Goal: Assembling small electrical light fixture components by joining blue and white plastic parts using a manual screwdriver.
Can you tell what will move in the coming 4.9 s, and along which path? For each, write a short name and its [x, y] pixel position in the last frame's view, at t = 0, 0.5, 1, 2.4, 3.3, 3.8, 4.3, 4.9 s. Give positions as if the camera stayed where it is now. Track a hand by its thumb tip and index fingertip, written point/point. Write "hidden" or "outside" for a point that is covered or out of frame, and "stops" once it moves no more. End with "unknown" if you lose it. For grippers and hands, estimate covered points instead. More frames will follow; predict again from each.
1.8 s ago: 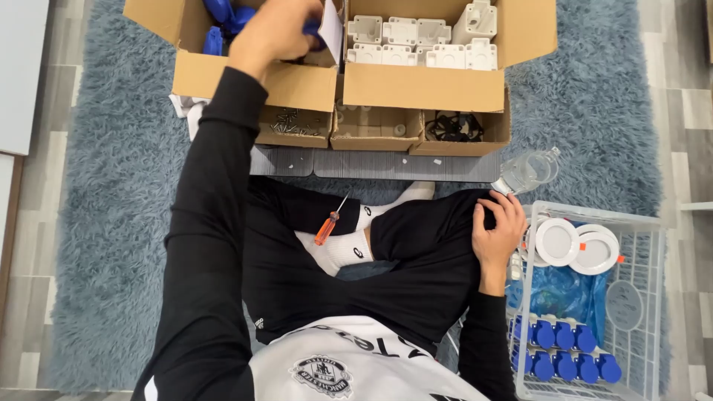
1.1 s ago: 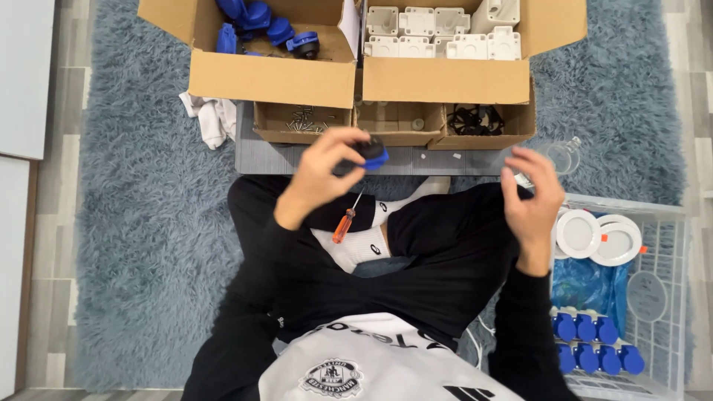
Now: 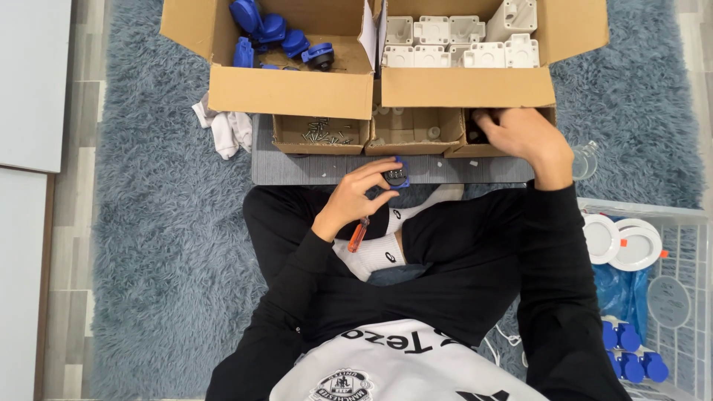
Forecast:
black rubber gasket: hidden [519, 136] [418, 213] [404, 202] [398, 183] [398, 184] [397, 181] [394, 177]
left hand: [398, 191]/[386, 190] [396, 190]/[388, 191] [408, 219]/[406, 209] [389, 207]/[394, 211] [386, 188]/[391, 189] [387, 189]/[391, 190] [385, 191]/[388, 194] [389, 195]/[379, 165]
right hand: [480, 115]/[490, 123] [525, 143]/[528, 137] [433, 206]/[431, 206] [415, 206]/[416, 205] [409, 185]/[408, 183] [408, 190]/[407, 188] stops

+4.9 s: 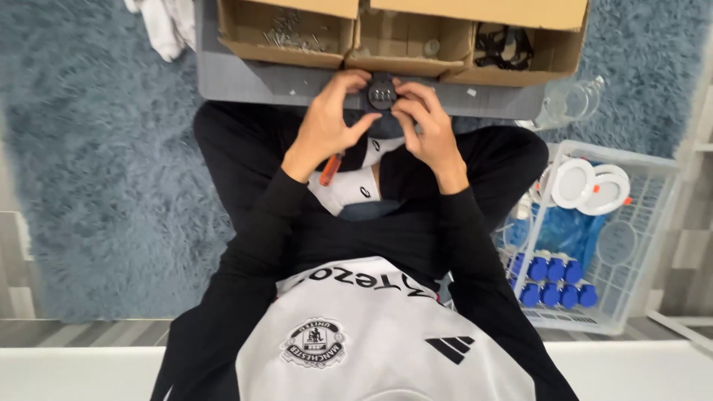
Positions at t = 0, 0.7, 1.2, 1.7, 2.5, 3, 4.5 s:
blue and black lidded socket: [381, 94] [380, 91] [380, 102] [330, 139] [336, 156] [337, 152] [374, 179]
white plastic socket housing: outside outside outside outside outside outside [349, 193]
left hand: [374, 117]/[365, 77] [376, 116]/[362, 72] [378, 121]/[367, 78] [337, 166]/[320, 121] [347, 178]/[330, 138] [345, 176]/[332, 131] [379, 193]/[383, 173]
right hand: [397, 114]/[395, 108] [394, 111]/[394, 106] [395, 118]/[397, 114] outside outside outside [369, 193]/[371, 153]

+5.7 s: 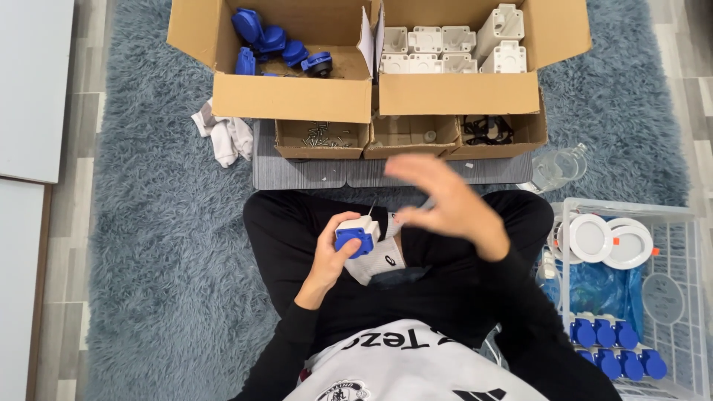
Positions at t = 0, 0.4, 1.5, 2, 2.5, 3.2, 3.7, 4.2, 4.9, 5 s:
blue and black lidded socket: [353, 242] [344, 241] [353, 243] [351, 238] [355, 238] [356, 243] [369, 254] [384, 265] [358, 218] [357, 206]
white plastic socket housing: [359, 227] [350, 227] [360, 231] [361, 227] [365, 228] [359, 228] [368, 235] [382, 246] [368, 206] [367, 195]
small white plastic plug: hidden hidden [402, 128] [394, 223] [381, 232] [380, 234] [388, 235] [386, 226] [383, 211] [383, 201]
orange-handled screwdriver: [370, 212] [370, 212] [370, 212] [370, 212] [370, 212] [370, 212] [370, 212] [370, 212] [358, 228] [356, 230]
left hand: [364, 242]/[360, 218] [351, 234]/[349, 219] [360, 237]/[358, 222] [358, 228]/[359, 215] [362, 230]/[364, 217] [369, 237]/[363, 220] [387, 252]/[373, 227] [401, 266]/[390, 236] [372, 211]/[372, 197] [368, 198]/[370, 186]
right hand: [393, 218]/[387, 171] [385, 134]/[400, 137] [398, 141]/[396, 125] [387, 230]/[386, 215] [384, 238]/[381, 229] [382, 240]/[380, 235] [386, 237]/[386, 232] [394, 221]/[380, 249] [381, 250]/[365, 238] [367, 251]/[353, 231]

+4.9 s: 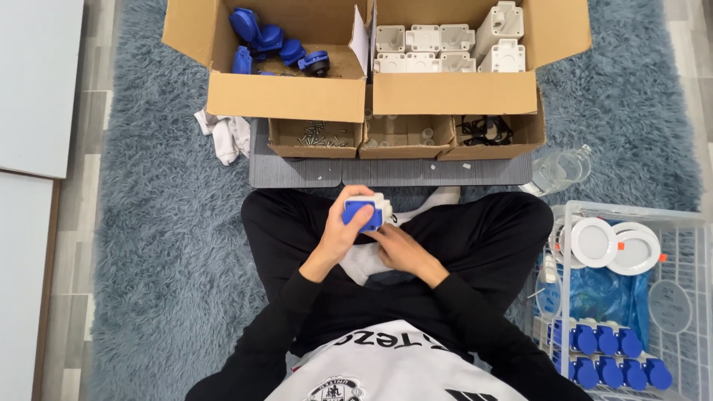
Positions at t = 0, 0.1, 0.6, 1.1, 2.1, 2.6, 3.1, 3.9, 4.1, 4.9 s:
blue and black lidded socket: [361, 215] [361, 203] [382, 177] [386, 159] [381, 164] stops
white plastic socket housing: [371, 203] [371, 192] [384, 189] [384, 172] [364, 183] stops
small white plastic plug: [387, 208] [387, 198] [402, 173] hidden hidden hidden hidden hidden hidden hidden
orange-handled screwdriver: [361, 225] [359, 227] [352, 236] [364, 228] [368, 245] [369, 260] [402, 247] [404, 249] [411, 256] [443, 246]
low gray table: [391, 172] [391, 172] [391, 172] [391, 172] [391, 172] [391, 172] [391, 172] [363, 160] [365, 155] [421, 191]
left hand: [375, 208]/[375, 194] [372, 194]/[374, 183] [397, 194]/[382, 158] [397, 181]/[377, 148] unknown
right hand: [384, 248]/[369, 235] [370, 249]/[357, 228] [359, 237]/[352, 224] [366, 227]/[360, 217] [371, 266]/[375, 252] [373, 259]/[376, 252] [409, 252]/[417, 245] [405, 247]/[413, 240] [403, 252]/[411, 245] [419, 244]/[432, 226]

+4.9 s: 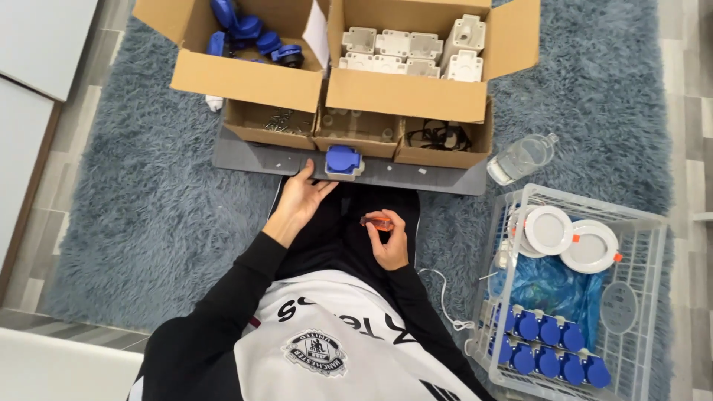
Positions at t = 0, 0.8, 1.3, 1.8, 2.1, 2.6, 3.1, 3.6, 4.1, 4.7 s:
orange-handled screwdriver: [374, 223] [362, 218] [351, 184] [301, 115] [306, 121] [353, 151] [358, 199] [357, 201] [365, 204] [371, 193]
low gray table: [368, 172] [299, 153] stops
small metal screw: hidden hidden hidden hidden hidden [272, 116] [276, 180] [282, 187] [291, 199] [291, 194]
left hand: [310, 161]/[318, 162] [310, 190]/[305, 180] [309, 189]/[310, 183] [314, 199]/[319, 191] [309, 201]/[314, 196] [282, 189]/[289, 176] [269, 177]/[275, 160] [281, 190]/[282, 180] [293, 205]/[291, 195] [295, 200]/[292, 191]
right hand: [368, 224]/[382, 209] [367, 223]/[380, 220] [384, 201]/[403, 185] [295, 124]/[309, 118] [303, 131]/[314, 119] [385, 168]/[411, 165] [397, 207]/[414, 200] [394, 208]/[412, 200] [393, 211]/[419, 196] [394, 197]/[430, 172]

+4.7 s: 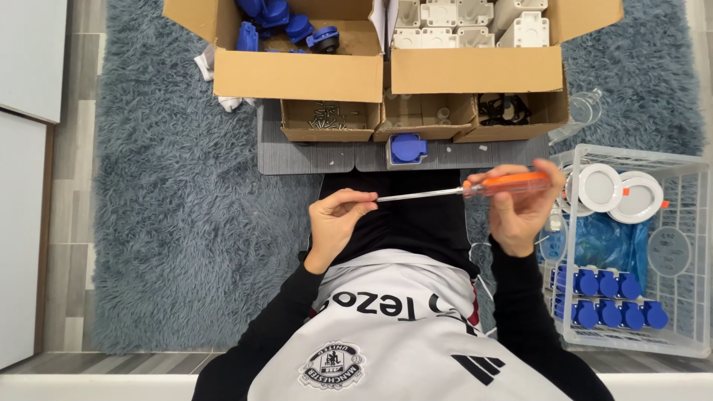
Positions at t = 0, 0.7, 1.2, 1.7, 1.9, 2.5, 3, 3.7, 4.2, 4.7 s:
orange-handled screwdriver: [468, 189] [511, 103] [473, 96] [463, 99] [465, 104] [462, 103] [458, 110] [458, 106] [457, 103] [457, 111]
small metal screw: [375, 200] [428, 143] [422, 140] [422, 143] [422, 142] hidden hidden hidden hidden hidden
left hand: [377, 204]/[372, 196] [411, 173]/[402, 148] [405, 168]/[410, 150] stops
right hand: [499, 192]/[543, 161] [544, 87]/[614, 52] [482, 84]/[524, 39] [451, 88]/[484, 35] [444, 83]/[486, 37] [444, 96]/[469, 47] [480, 121]/[463, 49] [472, 112]/[464, 37] [429, 100]/[460, 57] [473, 123]/[458, 47]

